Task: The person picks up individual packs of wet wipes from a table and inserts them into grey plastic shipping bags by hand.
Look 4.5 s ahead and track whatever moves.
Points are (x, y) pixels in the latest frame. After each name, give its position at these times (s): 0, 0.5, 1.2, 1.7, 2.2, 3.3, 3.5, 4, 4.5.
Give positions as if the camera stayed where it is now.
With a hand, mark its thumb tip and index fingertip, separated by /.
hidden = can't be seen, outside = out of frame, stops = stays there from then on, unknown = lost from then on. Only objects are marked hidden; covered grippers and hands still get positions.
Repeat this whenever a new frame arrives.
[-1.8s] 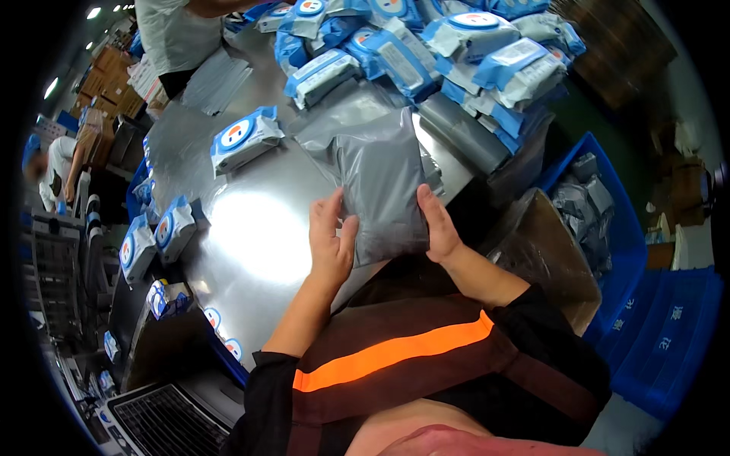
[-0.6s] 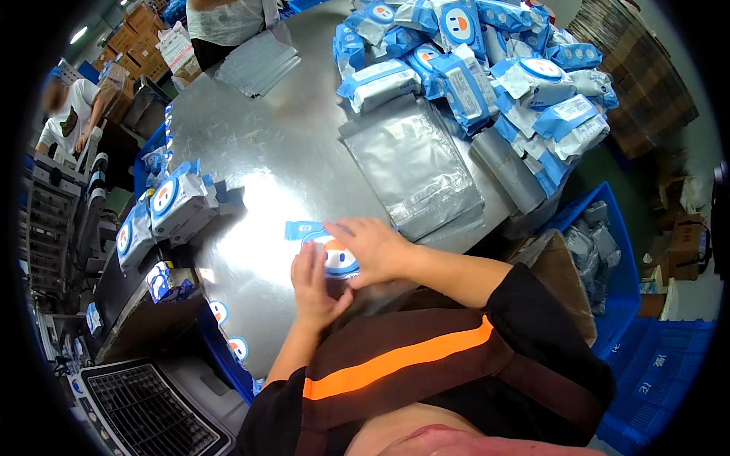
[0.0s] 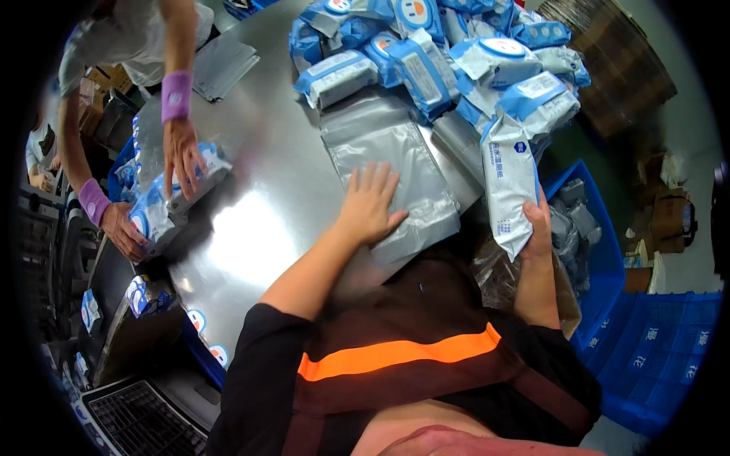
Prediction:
blue and white wet wipes pack: (509, 182) (463, 203) (423, 216) (409, 205) (388, 178) hidden hidden hidden hidden
grey plastic shipping bag: (390, 177) (383, 180) (391, 146) (376, 139) (368, 125) (363, 154) (364, 154) (359, 165) (362, 167)
left hand: (403, 212)/(395, 173) (387, 217)/(385, 208) (382, 209)/(365, 173) (376, 198)/(358, 159) (362, 181)/(353, 164) (362, 207)/(352, 215) (351, 209)/(344, 218) (347, 214)/(348, 227) (339, 220)/(347, 232)
right hand: (526, 204)/(516, 166) (475, 233)/(480, 182) (422, 227)/(440, 182) (430, 228)/(426, 151) (398, 201)/(400, 136) (392, 186)/(406, 162) (405, 195)/(420, 178) (371, 206)/(372, 206) (359, 244)/(362, 238)

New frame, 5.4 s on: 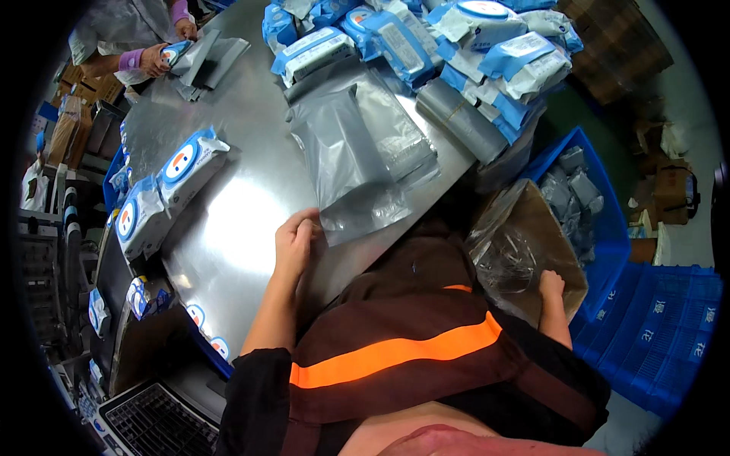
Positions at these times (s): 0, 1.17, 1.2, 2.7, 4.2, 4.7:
grey plastic shipping bag: (348, 162) (394, 161) (409, 168) hidden hidden hidden
blue and white wet wipes pack: (192, 163) (192, 163) (192, 163) (348, 90) hidden hidden
grey plastic shipping bag: (394, 135) (394, 135) (394, 135) (371, 159) (356, 117) (348, 120)
left hand: (309, 219)/(318, 215) (330, 154)/(329, 143) (334, 145)/(329, 132) (384, 176)/(383, 160) (373, 187)/(348, 148) (353, 166)/(333, 139)
right hand: (532, 270)/(536, 264) (432, 165)/(413, 157) (453, 171)/(433, 160) (371, 120)/(383, 58) (398, 124)/(390, 85) (372, 177)/(373, 166)

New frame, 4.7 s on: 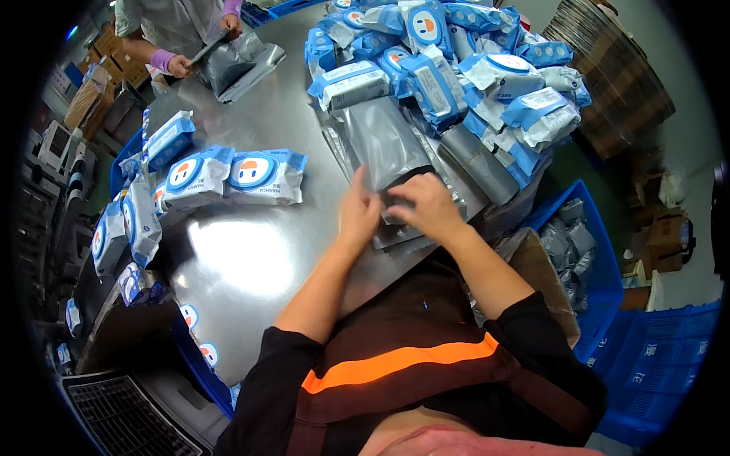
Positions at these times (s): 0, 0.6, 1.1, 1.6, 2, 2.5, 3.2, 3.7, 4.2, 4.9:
grey plastic shipping bag: (384, 148) (388, 167) (381, 169) (369, 163) (450, 210) hidden hidden hidden hidden hidden
blue and white wet wipes pack: (265, 177) (265, 177) (265, 177) (265, 177) (275, 173) (299, 237) (446, 171) (442, 212) (425, 195) (420, 187)
grey plastic shipping bag: hidden hidden (393, 174) (393, 174) (393, 174) (393, 174) (383, 174) (365, 157) (372, 146) (370, 144)
left hand: (375, 196)/(360, 167) (363, 204)/(358, 179) (345, 225)/(365, 208) (345, 183)/(336, 171) (291, 176)/(274, 149) (269, 239)/(248, 219) (390, 215)/(391, 203) (377, 191)/(377, 187) (385, 205)/(359, 168) (373, 193)/(367, 184)
right hand: (396, 207)/(398, 196) (521, 323)/(524, 316) (417, 217)/(413, 208) (394, 160)/(404, 158) (489, 212)/(472, 204) (487, 223)/(494, 208) (441, 194)/(474, 149) (449, 238)/(446, 196) (426, 202)/(430, 171) (418, 195)/(438, 162)

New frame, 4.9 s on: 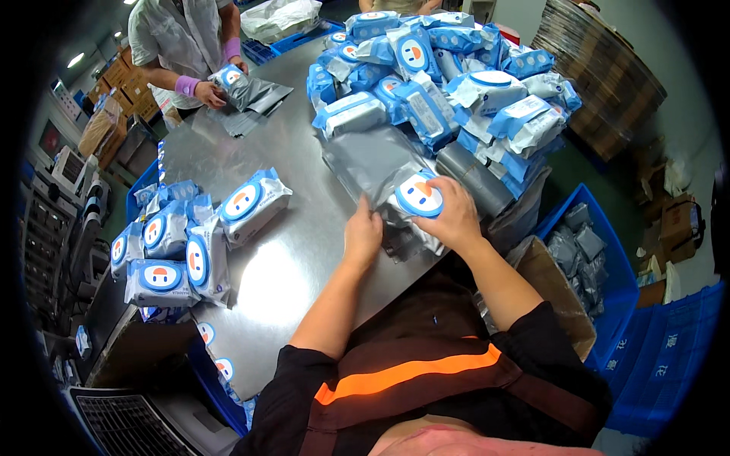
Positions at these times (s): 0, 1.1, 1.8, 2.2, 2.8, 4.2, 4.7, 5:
grey plastic shipping bag: (372, 169) (360, 180) (376, 189) (377, 200) (375, 192) hidden hidden hidden
blue and white wet wipes pack: (253, 205) (253, 205) (253, 205) (253, 205) (253, 205) (363, 164) (438, 170) (443, 191)
grey plastic shipping bag: hidden (416, 185) (416, 185) (416, 185) (416, 185) (416, 185) (392, 185) (390, 189)
left hand: (377, 214)/(372, 206) (359, 229)/(362, 228) (356, 245)/(368, 259) (357, 249)/(363, 268) (357, 244)/(365, 218) (361, 189)/(376, 143) (425, 227)/(395, 190) (408, 233)/(404, 218)
right hand: (418, 212)/(434, 180) (404, 195)/(410, 192) (366, 259)/(367, 253) (514, 286)/(514, 293) (415, 226)/(417, 221) (513, 226)/(535, 189) (442, 181)/(446, 156) (443, 209)/(455, 172)

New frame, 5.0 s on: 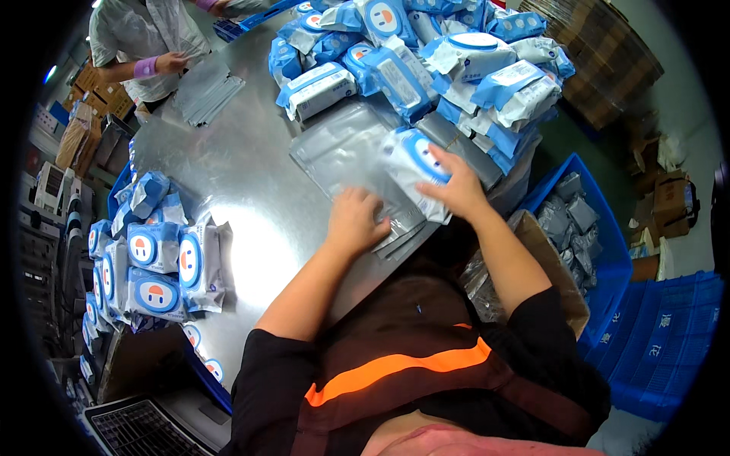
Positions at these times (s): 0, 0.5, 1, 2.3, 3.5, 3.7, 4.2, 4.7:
blue and white wet wipes pack: (417, 171) (412, 199) (388, 184) hidden hidden hidden hidden hidden
grey plastic shipping bag: (356, 173) (330, 162) (328, 150) (344, 162) (351, 179) stops
clear adhesive backing strip: hidden hidden hidden hidden hidden hidden (352, 241) (446, 236)
left hand: (383, 215)/(378, 200) (361, 190)/(359, 185) (368, 200)/(333, 168) (355, 228)/(328, 194) (345, 223)/(350, 241) (347, 224)/(353, 244) (344, 228)/(348, 249) (342, 226)/(340, 251)
right hand: (420, 189)/(432, 147) (421, 226)/(419, 181) (391, 210)/(388, 164) (391, 174)/(392, 143) (385, 245)/(388, 238) (373, 245)/(376, 234) (355, 248)/(357, 240) (473, 251)/(469, 253)

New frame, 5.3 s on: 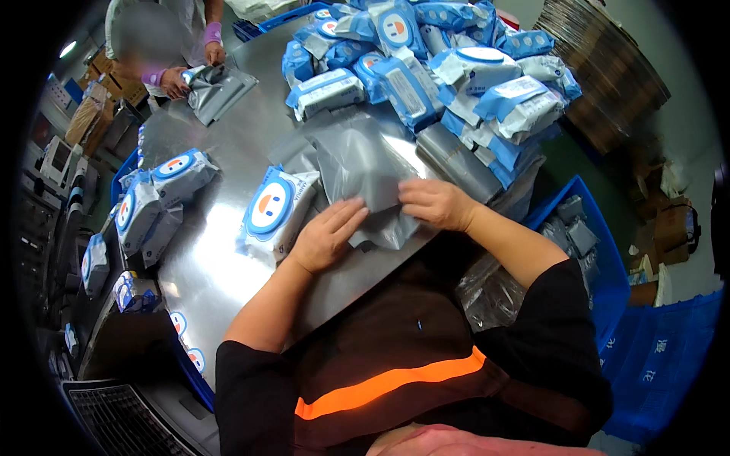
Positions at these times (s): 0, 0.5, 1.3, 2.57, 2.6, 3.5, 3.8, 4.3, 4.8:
grey plastic shipping bag: (360, 173) (355, 170) (596, 248) hidden hidden hidden hidden hidden hidden
blue and white wet wipes pack: (277, 212) (277, 212) (277, 212) (407, 168) (408, 173) (380, 189) (379, 191) (386, 203) (390, 196)
grey plastic shipping bag: hidden (371, 225) (387, 184) (348, 169) (349, 168) (334, 155) (329, 160) (342, 154) (362, 149)
left hand: (341, 227)/(360, 204) (333, 192)/(324, 182) (380, 194)/(381, 186) (371, 208)/(366, 205) (369, 206)/(364, 203) (343, 169)/(339, 168) (360, 162)/(353, 166) (367, 184)/(363, 171) (362, 214)/(342, 185)
right hand: (413, 205)/(408, 197) (385, 171)/(395, 171) (598, 256)/(605, 258) (416, 185)/(421, 145) (421, 194)/(420, 152) (395, 218)/(373, 186) (392, 226)/(374, 188) (384, 220)/(379, 183) (376, 195)/(403, 153)

